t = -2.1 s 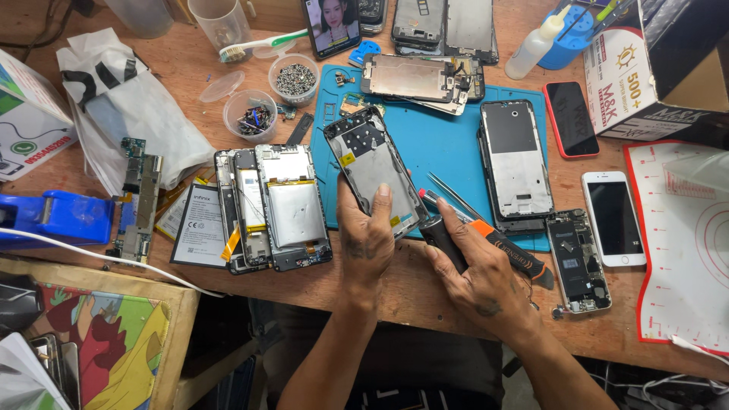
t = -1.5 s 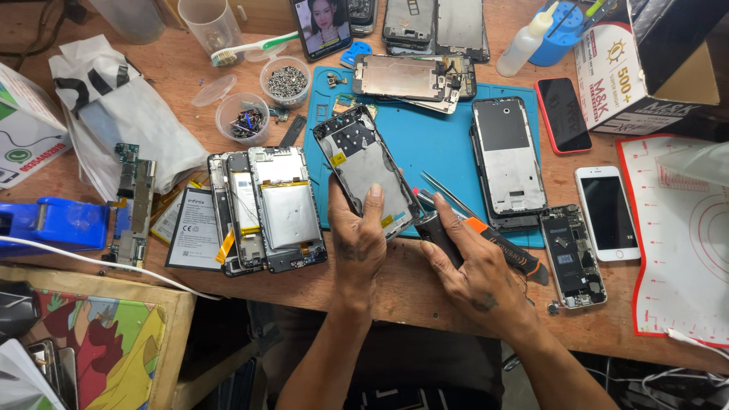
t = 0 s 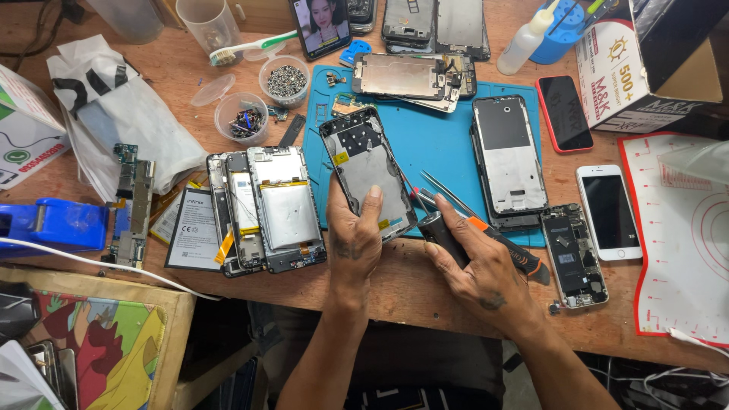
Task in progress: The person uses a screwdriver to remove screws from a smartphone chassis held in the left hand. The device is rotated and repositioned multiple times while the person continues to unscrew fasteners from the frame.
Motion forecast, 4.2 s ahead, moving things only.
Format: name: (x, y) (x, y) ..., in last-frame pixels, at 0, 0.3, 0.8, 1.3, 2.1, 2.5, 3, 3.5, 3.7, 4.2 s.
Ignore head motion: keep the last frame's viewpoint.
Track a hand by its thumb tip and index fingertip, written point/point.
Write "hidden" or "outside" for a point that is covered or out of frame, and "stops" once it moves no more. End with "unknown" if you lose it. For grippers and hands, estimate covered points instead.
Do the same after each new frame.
smartphone chassis with yellow stickers: (367, 173) (369, 174) (380, 175) (387, 177) (391, 176) (391, 177) (392, 177) (381, 185) (380, 186) (372, 206)
dark cylindrical electric screwdriver: (443, 239) (445, 238) (445, 237) (448, 232) (452, 232) (453, 232) (453, 232) (456, 235) (458, 246) (450, 275)
left hand: (375, 192)/(364, 160) (378, 191)/(366, 158) (390, 194)/(370, 158) (397, 195)/(377, 158) (398, 195)/(395, 168) (399, 196)/(395, 168) (403, 194)/(384, 158) (382, 195)/(363, 163) (381, 199)/(343, 160) (467, 301)/(425, 236)
right hand: (428, 250)/(441, 197) (429, 248)/(443, 196) (431, 242)/(447, 190) (435, 235)/(452, 185) (437, 236)/(455, 185) (437, 234)/(455, 184) (437, 234)/(455, 183) (443, 238)/(457, 189) (447, 246)/(446, 211) (468, 238)/(444, 233)

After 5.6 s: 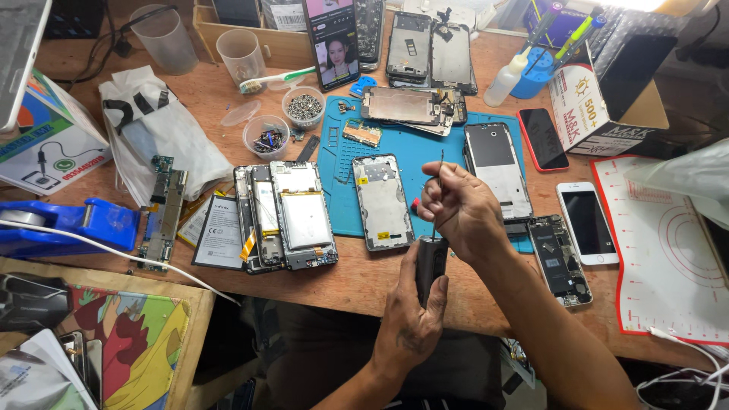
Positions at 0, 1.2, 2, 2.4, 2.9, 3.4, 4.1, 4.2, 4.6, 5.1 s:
smartphone chassis with yellow stickers: (383, 203) (383, 203) (383, 203) (383, 203) (393, 198) (359, 180) (348, 182) stops
dark cylindrical electric screwdriver: (431, 265) (431, 271) (444, 277) (441, 251) (444, 249) (450, 254) (448, 257) (446, 256) (444, 250) (444, 250)
left hand: (446, 275)/(420, 240) (446, 282)/(421, 246) (458, 291)/(434, 245) (425, 265)/(428, 224) (387, 225)/(346, 196) (359, 189)/(356, 189) (350, 191)/(338, 175) stops
right hand: (453, 165)/(430, 164) (470, 164)/(436, 160) (534, 147)/(507, 154) (445, 266)/(448, 217) (436, 245)/(430, 224) (449, 240)/(431, 220) (434, 267)/(433, 226) (430, 268)/(431, 223) (427, 262)/(430, 214) (426, 259)/(431, 213)

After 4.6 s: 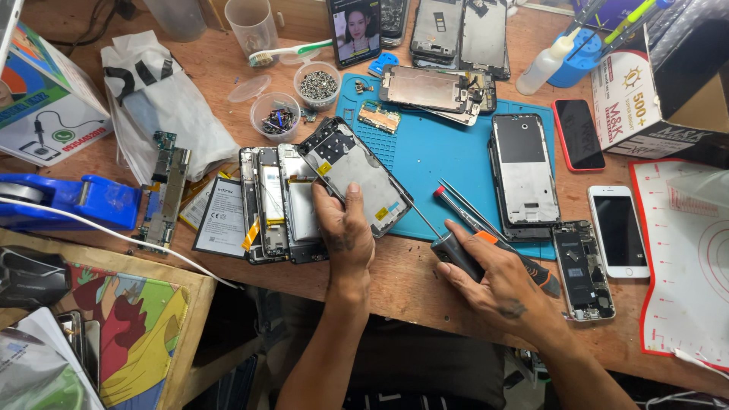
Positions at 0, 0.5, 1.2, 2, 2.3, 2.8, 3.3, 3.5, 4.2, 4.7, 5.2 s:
smartphone chassis with yellow stickers: (355, 177) (358, 178) (368, 183) stops
left hand: (355, 186)/(344, 165) (357, 188)/(346, 169) (367, 192)/(361, 179) (368, 193)/(361, 179) (369, 193)/(363, 181) (370, 195)/(365, 182) stops
right hand: (438, 270)/(446, 216) (437, 266)/(446, 215) (434, 260)/(446, 209) stops

